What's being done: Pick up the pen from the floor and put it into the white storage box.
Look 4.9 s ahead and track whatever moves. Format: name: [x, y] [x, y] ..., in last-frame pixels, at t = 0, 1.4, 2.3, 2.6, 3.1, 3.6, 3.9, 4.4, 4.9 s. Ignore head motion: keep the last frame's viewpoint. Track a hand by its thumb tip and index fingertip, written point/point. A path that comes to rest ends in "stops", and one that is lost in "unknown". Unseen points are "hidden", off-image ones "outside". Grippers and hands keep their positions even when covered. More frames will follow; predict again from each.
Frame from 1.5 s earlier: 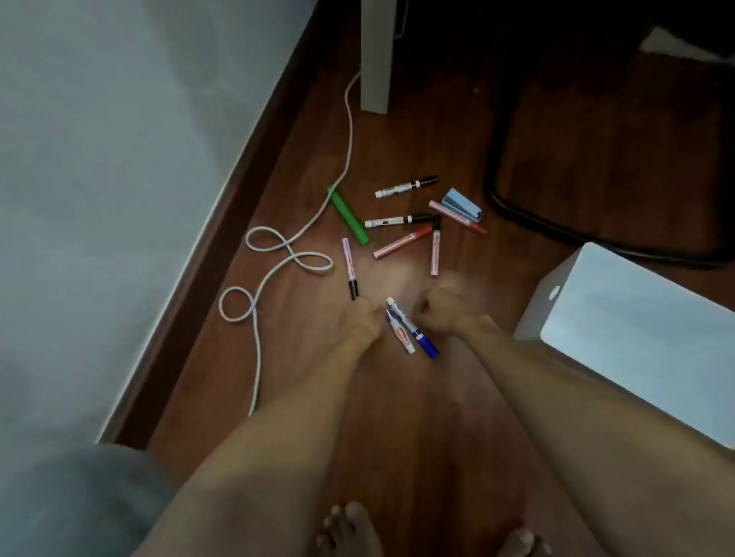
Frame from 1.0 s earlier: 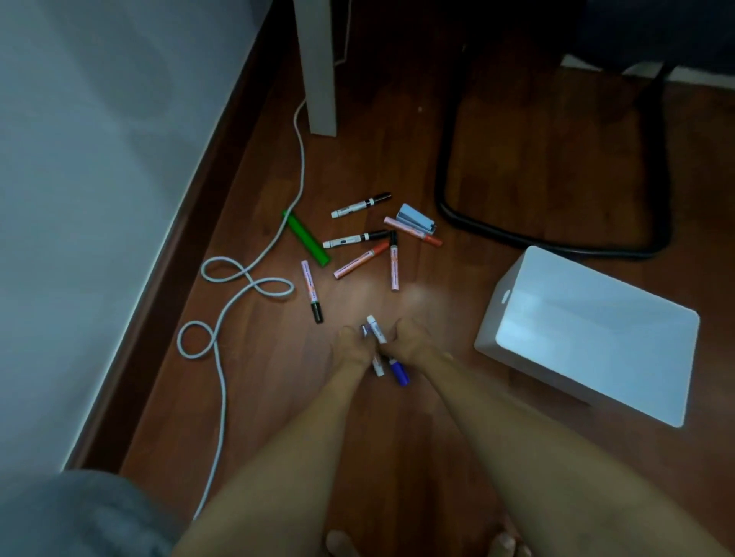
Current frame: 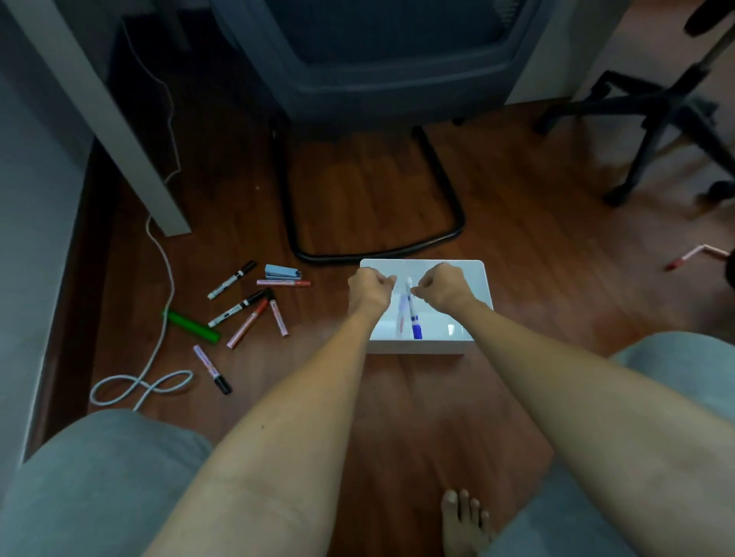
white marker with blue cap: [413, 312] [444, 318] stops
small white and purple correction pen: [401, 312] [378, 321] stops
pink marker with black cap: [211, 369] [218, 359] [400, 268] [421, 323] stops
pink marker with black cap: [277, 312] [270, 312] [415, 271] [434, 326] stops
pink marker with red cap: [248, 323] [248, 323] [248, 323] [248, 323] [248, 323] [252, 321] [258, 329] [285, 249] [406, 270]
pink marker with red cap: [283, 283] [283, 283] [283, 283] [283, 283] [283, 283] [282, 283] [293, 291] [322, 234] [423, 283]
left hand: [392, 276]/[386, 296] [226, 364]/[221, 374] [403, 282]/[393, 288] [391, 283]/[381, 290] [245, 298]/[248, 303] [252, 336]/[234, 325] [253, 337]/[241, 336] [284, 259]/[275, 268] [407, 280]/[394, 292]
right hand: [413, 287]/[422, 294] [279, 327]/[291, 318] [415, 294]/[424, 313] [409, 284]/[419, 286] [300, 259]/[303, 255] [301, 280]/[297, 273] [304, 293]/[303, 284] [325, 248]/[335, 247] [421, 301]/[427, 306]

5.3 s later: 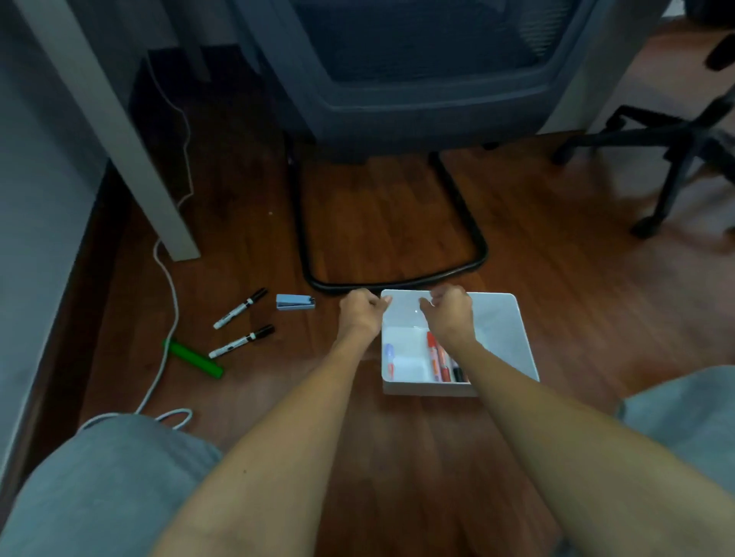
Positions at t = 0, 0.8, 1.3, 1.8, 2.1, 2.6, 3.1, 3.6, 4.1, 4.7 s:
white marker with black cap: [241, 341] [263, 333] [300, 290] [448, 286] [460, 325] [418, 356] stops
white marker with black cap: [240, 309] [240, 309] [240, 309] [240, 309] [240, 309] [240, 309] [240, 309] [256, 309] [292, 292] [472, 292]
light blue stapler: [295, 302] [311, 298] [342, 277] [458, 280] [470, 318] [424, 352] stops
green plastic ruler: [195, 358] [195, 358] [195, 358] [195, 358] [195, 358] [195, 358] [195, 358] [215, 347] [259, 317] [454, 294]
left hand: [391, 294]/[383, 315] [255, 336]/[256, 334] [296, 300]/[296, 299] [445, 286]/[439, 287] [457, 321]/[450, 328] [336, 293]/[336, 302] [216, 348]/[208, 357] [234, 351]/[207, 360] [271, 331]/[261, 335] [451, 317]/[442, 311]
right hand: [424, 299]/[433, 297] [322, 305]/[320, 294] [349, 291]/[354, 285] [450, 300]/[461, 296] [466, 335]/[480, 342] [376, 284]/[382, 281] [281, 309]/[276, 302] [274, 293]/[266, 291] [304, 302]/[310, 300] [471, 305]/[479, 317]

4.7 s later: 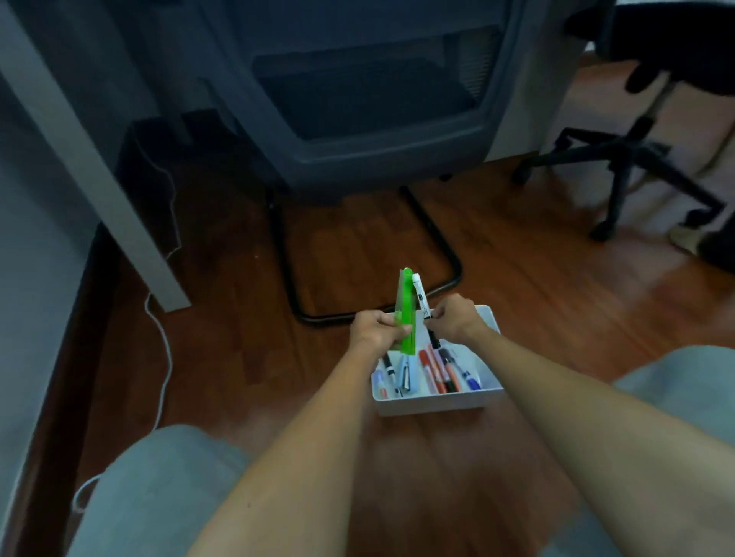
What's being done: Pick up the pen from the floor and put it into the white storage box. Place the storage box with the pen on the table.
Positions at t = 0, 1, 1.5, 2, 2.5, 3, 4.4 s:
white marker with black cap: [425, 308] outside stops
green plastic ruler: [405, 311] outside stops
white plastic storage box: [436, 361] [431, 358] [456, 310] [614, 5] hidden hidden outside
left hand: [409, 333]/[399, 329] [370, 342]/[376, 335] unknown
right hand: [425, 319]/[436, 329] [504, 331]/[490, 344] unknown

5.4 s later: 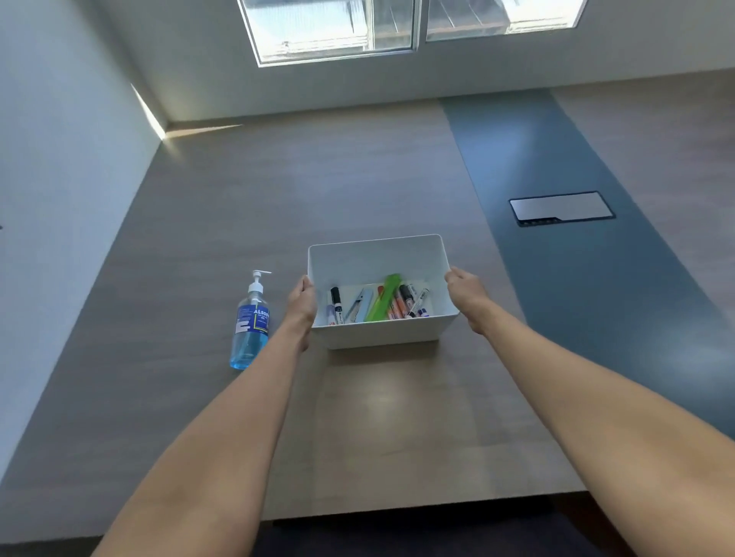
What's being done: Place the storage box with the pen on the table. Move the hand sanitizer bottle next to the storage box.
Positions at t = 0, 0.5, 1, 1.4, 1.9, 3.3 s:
blue hand sanitizer pump bottle: [252, 326] [252, 326] [249, 325] [245, 314] [246, 284] [251, 296]
left hand: [312, 285]/[323, 293] [227, 294]/[233, 289] [268, 329]/[241, 327] [261, 331]/[242, 325] [269, 310]/[245, 291] [366, 417]/[333, 381]
right hand: [448, 274]/[437, 269] [349, 244]/[351, 233] [300, 288]/[304, 274] [307, 297]/[310, 284] [315, 298]/[314, 289] [405, 425]/[418, 385]

